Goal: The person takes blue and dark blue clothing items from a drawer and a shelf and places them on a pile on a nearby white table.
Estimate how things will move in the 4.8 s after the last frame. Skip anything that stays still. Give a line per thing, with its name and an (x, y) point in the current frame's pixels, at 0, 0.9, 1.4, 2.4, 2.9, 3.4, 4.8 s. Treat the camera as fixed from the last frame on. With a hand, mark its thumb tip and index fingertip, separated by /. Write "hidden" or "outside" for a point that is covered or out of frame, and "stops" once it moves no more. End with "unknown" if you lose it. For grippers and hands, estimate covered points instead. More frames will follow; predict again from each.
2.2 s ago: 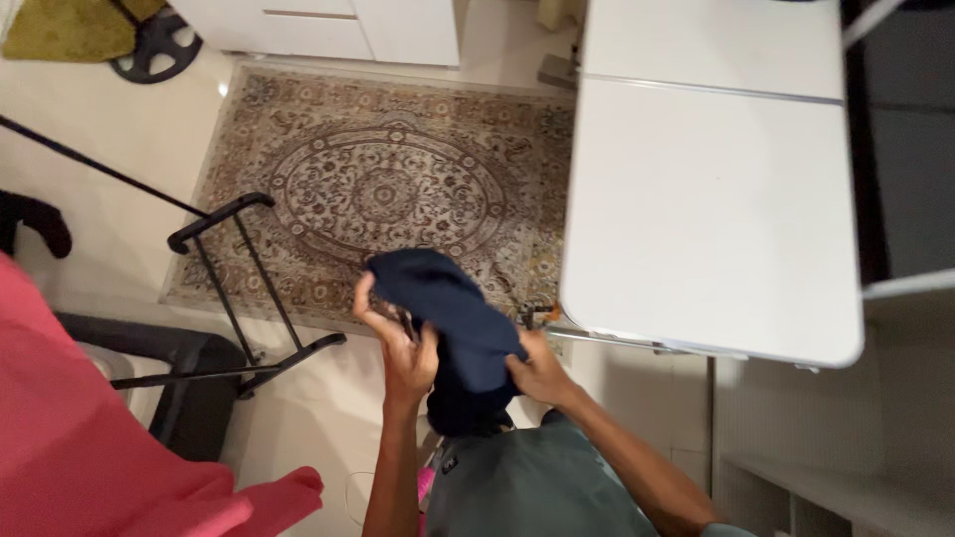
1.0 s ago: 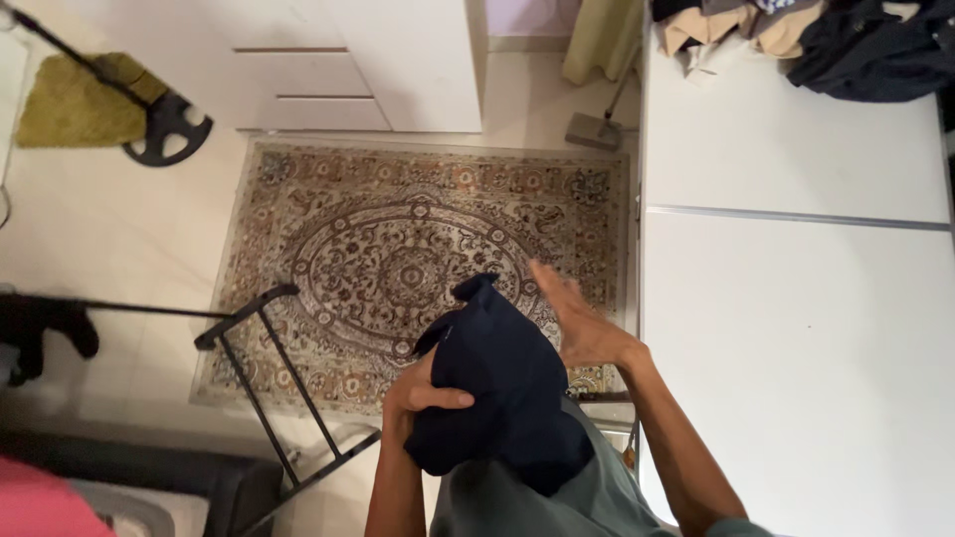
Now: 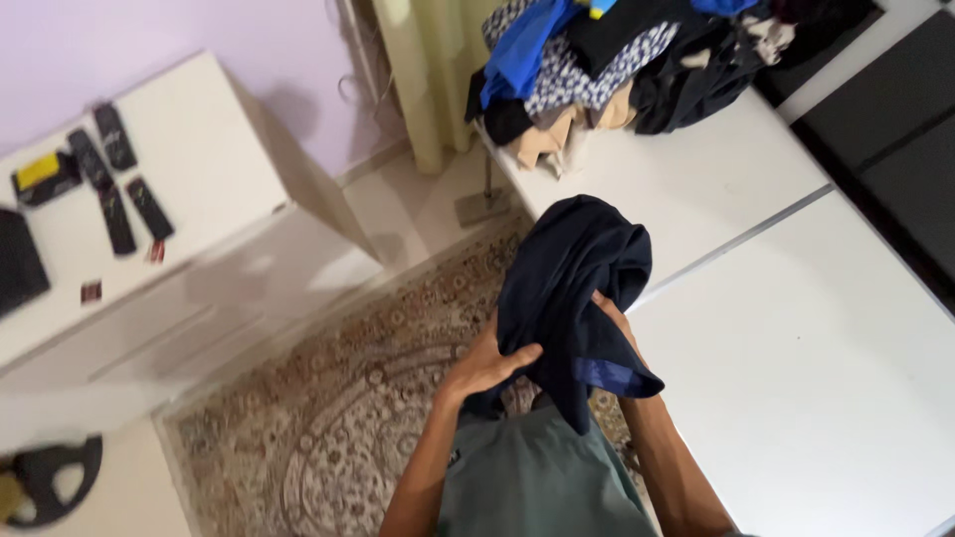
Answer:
dark navy garment: (575, 298) (588, 167) (578, 173) (579, 176) (579, 176) (579, 176) hidden
left hand: (539, 349)/(513, 291) (544, 186)/(554, 145) (538, 201)/(546, 168) (518, 303)/(557, 273) (539, 401)/(585, 378) outside outside
right hand: (594, 294)/(574, 295) (603, 154)/(644, 148) (591, 183)/(619, 182) (542, 332)/(565, 338) (559, 446)/(585, 454) outside outside

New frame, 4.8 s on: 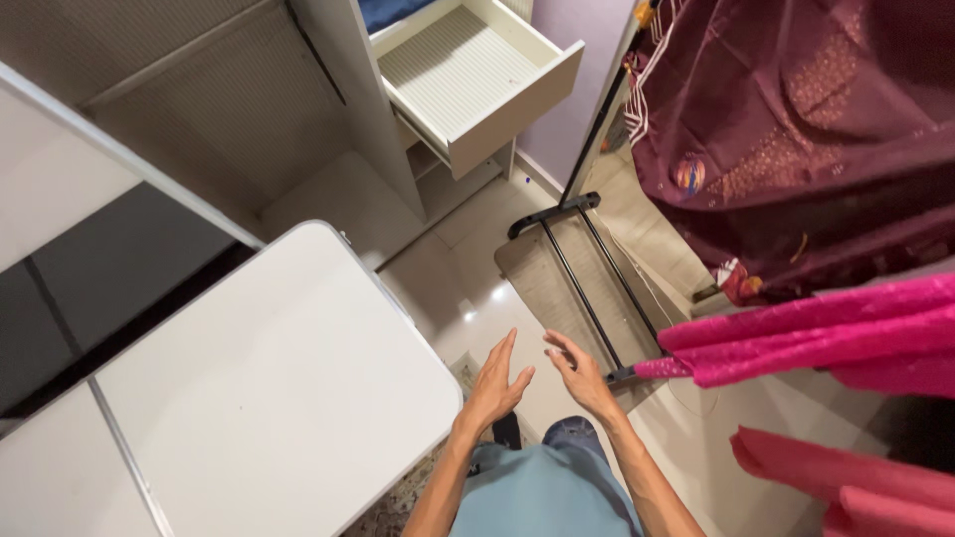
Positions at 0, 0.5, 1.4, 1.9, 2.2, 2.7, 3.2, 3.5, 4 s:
navy shirt with patches: (391, 12) (391, 12) (391, 12) (391, 12) (391, 12) outside (418, 4) (515, 27) (483, 74)
left hand: (531, 371)/(511, 330) (511, 273)/(492, 252) (460, 38)/(439, 24) outside outside outside outside outside/(508, 12) (443, 36)/(435, 39)
right hand: (552, 352)/(549, 331) (537, 258)/(529, 248) (520, 28)/(509, 29) outside outside outside outside outside (555, 16)/(533, 25)

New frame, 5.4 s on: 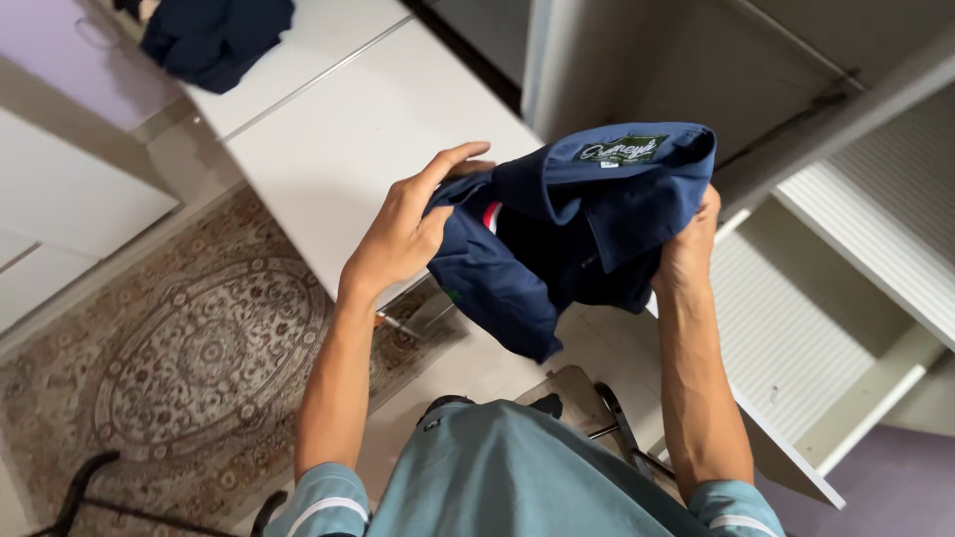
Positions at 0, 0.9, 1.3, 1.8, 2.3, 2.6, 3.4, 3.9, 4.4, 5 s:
navy shirt with patches: (567, 231) (356, 313) (242, 326) (251, 192) (233, 145) (224, 132) (196, 68) (262, 8) outside (270, 2)
left hand: (441, 213)/(486, 146) (299, 339)/(288, 312) (135, 325)/(166, 302) (131, 206)/(139, 191) (112, 107)/(100, 98) (77, 34)/(46, 8) outside outside outside outside
right hand: (662, 189)/(650, 185) (297, 331)/(302, 261) (245, 356)/(243, 309) (188, 135)/(176, 145) (94, 27)/(118, 38) (73, 1)/(105, 30) outside outside outside outside

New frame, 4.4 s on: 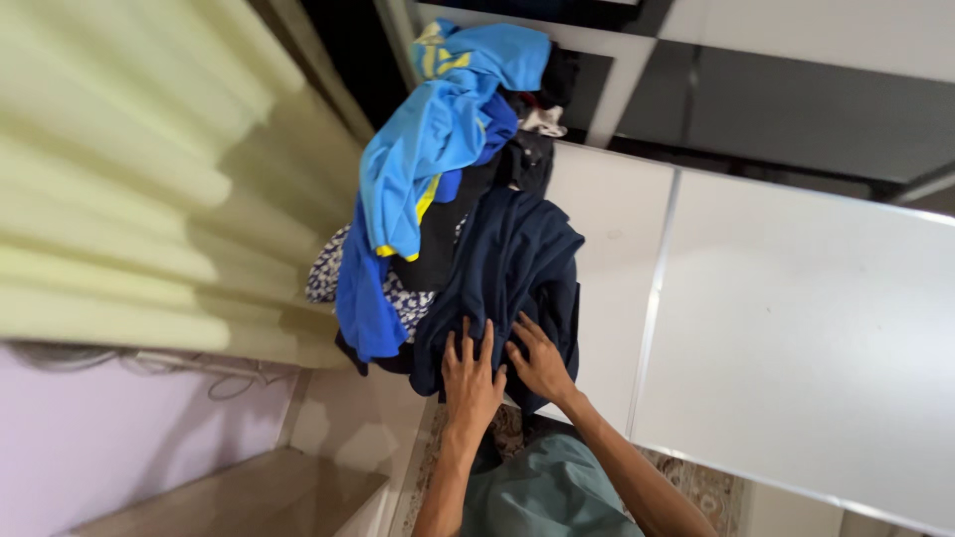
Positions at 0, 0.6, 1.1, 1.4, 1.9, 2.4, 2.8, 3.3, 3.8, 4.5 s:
left hand: (503, 364)/(489, 319) (495, 372)/(490, 322) (559, 422)/(558, 364) (626, 492)/(636, 435) outside outside outside outside outside outside
right hand: (509, 346)/(513, 317) (530, 390)/(543, 365) (632, 482)/(655, 465) outside outside outside outside outside outside outside

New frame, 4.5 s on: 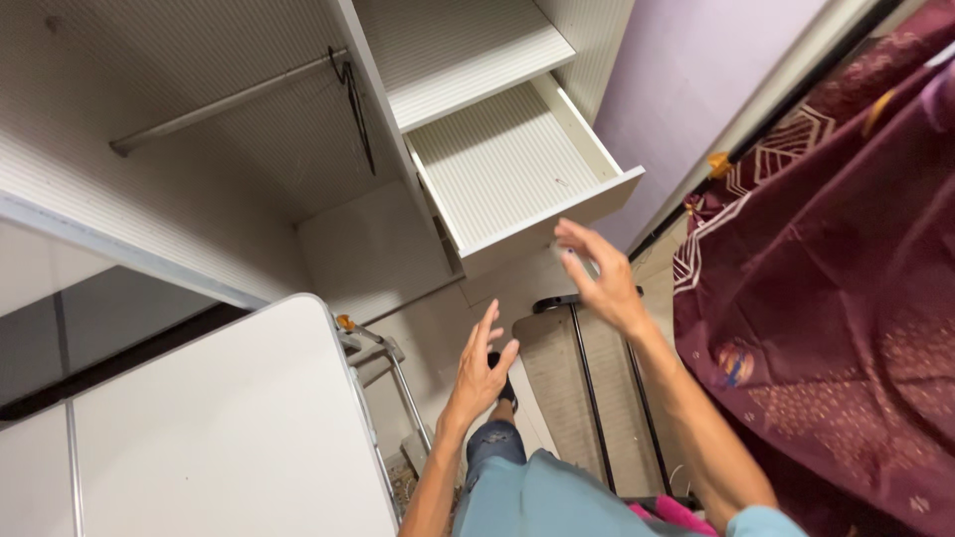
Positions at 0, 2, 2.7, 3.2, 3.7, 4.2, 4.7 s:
dark gray jeans: hidden outside (437, 45) (294, 354) (284, 498) outside outside
left hand: (515, 346)/(494, 303) outside (316, 31)/(276, 43) (262, 316)/(229, 315) (176, 463)/(149, 448) outside outside
right hand: (565, 259)/(566, 223) outside (583, 42)/(533, 32) (494, 277)/(436, 255) (436, 488)/(304, 385) outside outside

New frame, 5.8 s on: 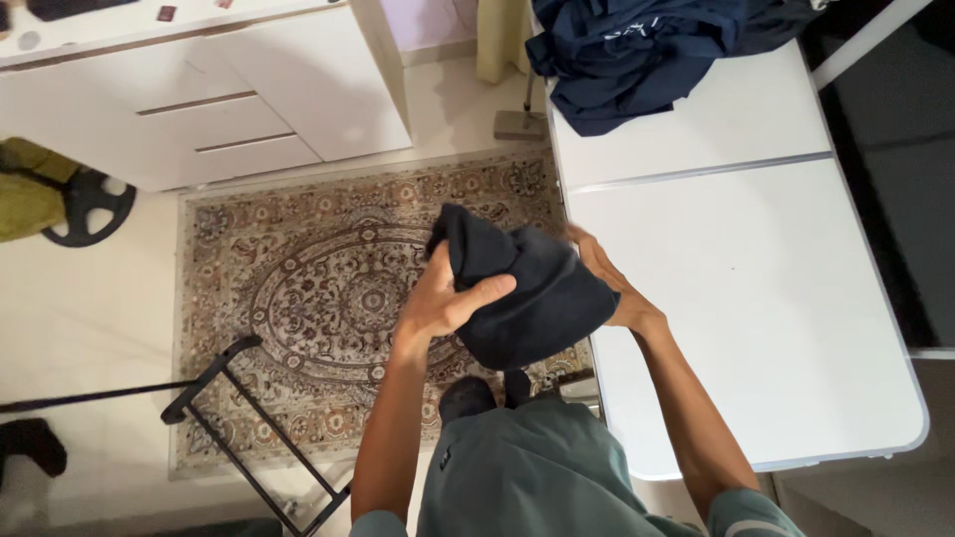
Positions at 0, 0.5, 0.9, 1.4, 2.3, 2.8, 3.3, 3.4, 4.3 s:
dark gray jeans: (522, 286) (537, 106) (562, 50) outside outside outside outside stops
left hand: (510, 286)/(501, 255) (566, 57)/(561, 31) outside outside outside outside outside outside (579, 113)/(631, 87)
right hand: (567, 285)/(572, 245) (526, 177)/(535, 152) (590, 57)/(598, 47) outside outside outside outside outside (604, 139)/(636, 159)

